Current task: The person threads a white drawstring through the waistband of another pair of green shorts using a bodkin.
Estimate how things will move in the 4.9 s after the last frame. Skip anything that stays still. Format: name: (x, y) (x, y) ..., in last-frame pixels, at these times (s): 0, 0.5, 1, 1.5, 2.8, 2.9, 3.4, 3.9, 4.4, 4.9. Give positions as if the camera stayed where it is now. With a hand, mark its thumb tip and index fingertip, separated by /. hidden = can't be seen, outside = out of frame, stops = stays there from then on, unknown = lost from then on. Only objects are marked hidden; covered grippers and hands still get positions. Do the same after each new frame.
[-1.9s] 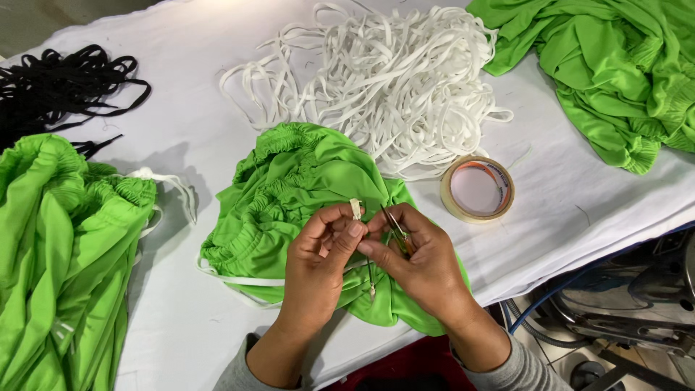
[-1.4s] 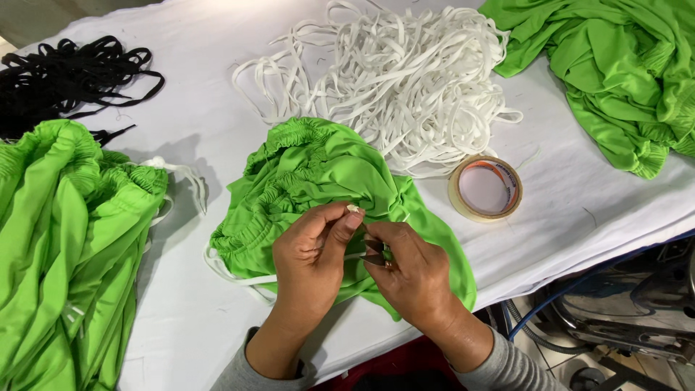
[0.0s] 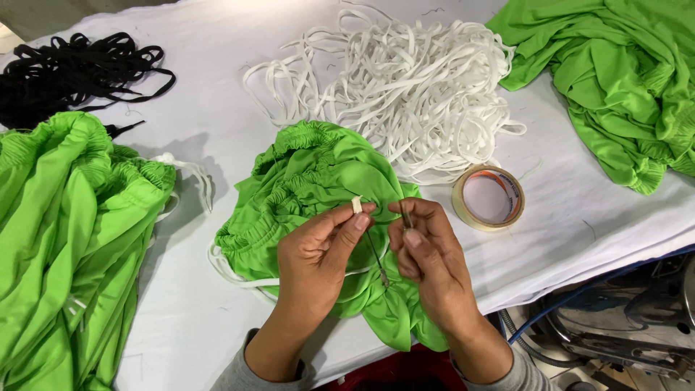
white drawstring: (248, 283) (264, 279) (273, 275) (271, 278) (250, 284) (244, 283) (251, 285) (244, 293) stops
thread snips: (407, 220) (401, 230) (423, 237) (456, 190) (413, 200) (447, 181) (403, 245) (410, 216) (481, 211) (575, 161)
metal bodkin: (376, 255) (386, 258) (393, 258) (390, 261) (277, 258) (263, 261) (277, 261) (279, 268) (364, 242) (346, 244)
left hand: (365, 228)/(367, 211) (377, 234)/(377, 209) (382, 239)/(383, 219) (383, 237)/(393, 227) (363, 234)/(382, 229) (351, 224)/(369, 215) (371, 232)/(378, 228) (366, 222)/(378, 212) (364, 253)/(374, 241) (350, 233)/(363, 228)
right hand: (412, 238)/(396, 215) (401, 236)/(383, 219) (407, 234)/(395, 222) (410, 210)/(412, 188) (395, 212)/(393, 210) (418, 193)/(418, 193) (414, 252)/(393, 228) (398, 201)/(401, 203) (451, 219)/(432, 225) (554, 185)/(566, 144)

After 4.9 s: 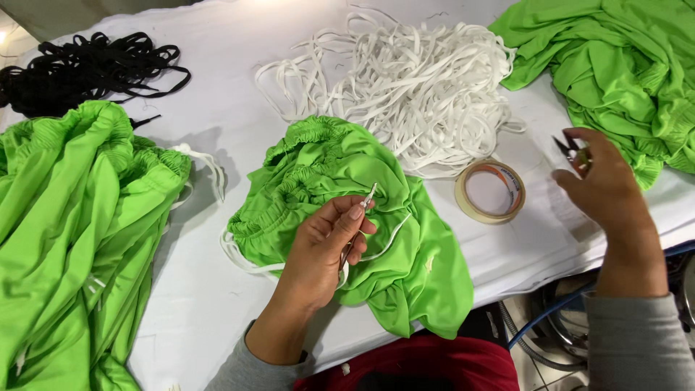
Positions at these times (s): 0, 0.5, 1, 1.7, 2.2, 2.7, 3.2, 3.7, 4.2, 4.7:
white drawstring: (258, 268) (265, 265) (275, 261) (341, 265) (368, 245) (372, 216) (366, 193) (283, 206) (307, 224) (313, 231)
thread snips: (574, 154) (548, 163) stops
metal bodkin: (356, 226) (359, 229) (379, 219) (478, 208) (553, 199) stops
left hand: (361, 215)/(372, 212) (371, 221)/(379, 212) (383, 230)/(389, 222) (350, 217)/(357, 205) (364, 220)/(368, 211) (370, 221)/(378, 217) (353, 203)/(335, 171) (302, 220)/(292, 225) (269, 225)/(290, 224) (316, 217)/(299, 183)
right hand: (555, 179)/(567, 139) (392, 226)/(396, 201) (400, 216)/(396, 213) (518, 163)/(521, 148) (412, 228)/(409, 225) (392, 228)/(393, 203) (378, 185)/(382, 172) (355, 278)/(352, 272) (338, 203)/(339, 212) (326, 204)/(323, 213)

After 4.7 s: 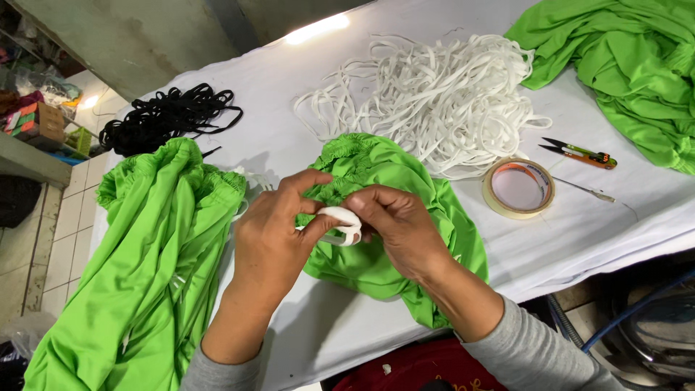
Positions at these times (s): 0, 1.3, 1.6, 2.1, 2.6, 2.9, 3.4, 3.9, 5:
green shorts: (386, 223) (386, 223) (386, 223) (386, 223) (382, 229) (344, 190) (283, 289) outside (79, 316)
white drawstring: (342, 225) (360, 198) (348, 203) (290, 239) (306, 289) (189, 283) (184, 240) outside (90, 267)
left hand: (342, 211)/(326, 183) (365, 210)/(368, 199) (343, 193)/(347, 191) (234, 239)/(247, 223) (332, 260)/(314, 224) (204, 221)/(184, 204) (332, 257)/(178, 238) unknown
right hand: (352, 203)/(351, 211) (373, 206)/(372, 190) (333, 238)/(333, 198) (366, 222)/(348, 211) (390, 183)/(362, 170) (434, 12)/(414, 21) (178, 192)/(173, 158) outside (207, 151)/(203, 144)

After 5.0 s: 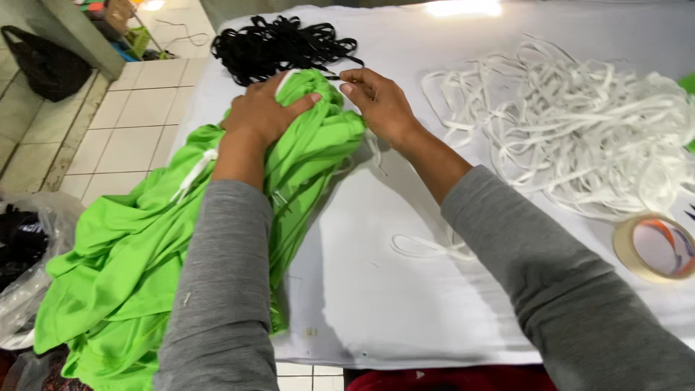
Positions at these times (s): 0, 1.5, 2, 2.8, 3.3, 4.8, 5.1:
green shorts: (185, 223) (354, 162) stops
white drawstring: (198, 174) hidden hidden hidden hidden (313, 78) (313, 78)
white drawstring: (434, 248) (434, 248) (434, 248) (434, 248) (434, 248) (477, 235) (488, 214)
metal bodkin: outside outside outside outside outside (599, 268) (594, 268)
left hand: (323, 101)/(287, 74) (427, 293)/(423, 268) (555, 351)/(564, 326) (569, 349)/(576, 327) (572, 346)/(581, 326) (511, 236)/(508, 231) (503, 205)/(510, 204)
right hand: (347, 93)/(340, 85) outside outside outside outside (628, 281)/(628, 282) (625, 282)/(625, 284)

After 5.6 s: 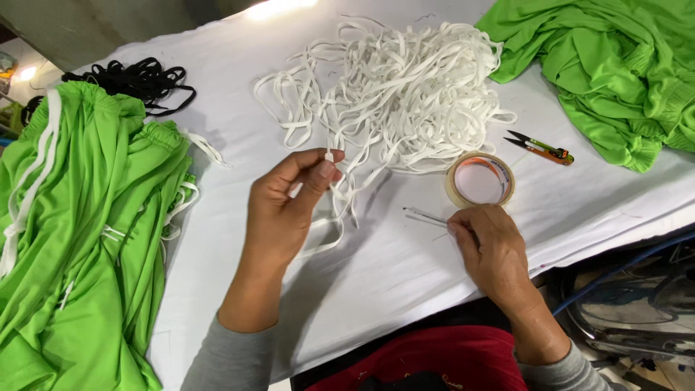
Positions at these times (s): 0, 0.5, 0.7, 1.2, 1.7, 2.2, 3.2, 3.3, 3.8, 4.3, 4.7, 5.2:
white drawstring: (339, 195) (371, 203) (367, 200) (358, 193) (334, 216) (340, 223) (356, 194) (356, 195) (359, 177) (369, 196) stops
metal bodkin: (429, 216) (377, 196) (374, 203) (365, 219) (325, 204) (335, 201) (342, 188) (341, 186) (350, 182) (352, 222) (361, 227) (366, 223)
roll of masking tape: (480, 180) (480, 180) (480, 180) (480, 180) (447, 200) (386, 226) (365, 255) (363, 254) (382, 263) (400, 264) (405, 266) (397, 267)
left hand: (333, 171)/(339, 156) (368, 197)/(371, 182) (363, 194)/(369, 190) (357, 200)/(367, 199) (318, 184)/(324, 181) (325, 179)/(337, 182) (331, 199)/(341, 195) (331, 196)/(340, 193) (341, 193)/(350, 195) (353, 227)/(359, 223) (367, 236)/(371, 236) (363, 232)/(366, 237)
right hand: (453, 224)/(453, 226) (399, 222)/(395, 217) (390, 227)/(388, 220) (373, 239)/(370, 229) (461, 221)/(459, 208) (411, 259)/(407, 244) (369, 253)/(368, 245) (368, 249)/(367, 245) (386, 255)/(382, 251) (383, 227)/(382, 221) (386, 233)/(383, 208) (381, 226)/(378, 220)

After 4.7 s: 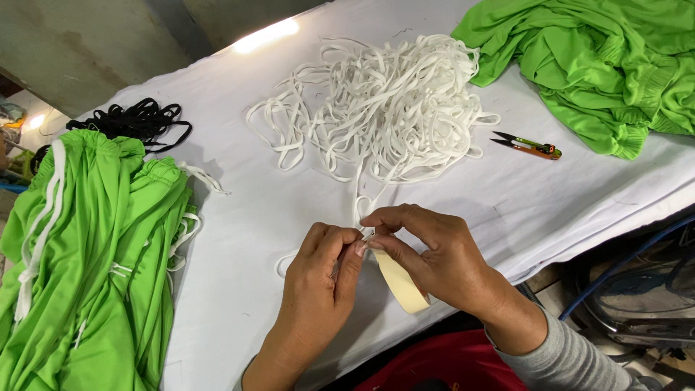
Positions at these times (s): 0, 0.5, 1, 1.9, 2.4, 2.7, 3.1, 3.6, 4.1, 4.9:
white drawstring: (362, 212) (360, 214) (365, 209) (351, 223) (354, 225) (354, 216) (366, 212) (365, 217) (354, 222) (350, 220)
thread snips: (529, 146) (529, 146) (529, 146) (529, 146) (529, 146) (529, 146) (529, 146) (519, 142) (412, 247) (417, 259)
metal bodkin: (353, 243) (357, 239) (357, 249) (331, 261) (337, 258) (341, 256) (375, 250) (364, 258) (358, 262) (344, 261)
roll of masking tape: (402, 277) (395, 278) (379, 256) (359, 254) (369, 273) (360, 250) (377, 260) (374, 261) (367, 264) (364, 263)
left hand: (357, 252)/(362, 251) (353, 248)/(357, 253) (356, 257)/(354, 264) (361, 267)/(346, 228) (348, 261)/(344, 272) (365, 269)/(341, 254) (370, 258)/(371, 254) (367, 264)/(368, 258) (362, 268)/(360, 259) (351, 264)/(352, 259)
right hand: (375, 247)/(370, 223) (370, 241)/(367, 235) (374, 249)/(365, 226) (366, 260)/(361, 247) (367, 258)/(357, 253) (367, 246)/(362, 243) (390, 260)/(383, 247) (531, 148)/(520, 143) (400, 265)/(396, 257) (389, 296)/(383, 266)

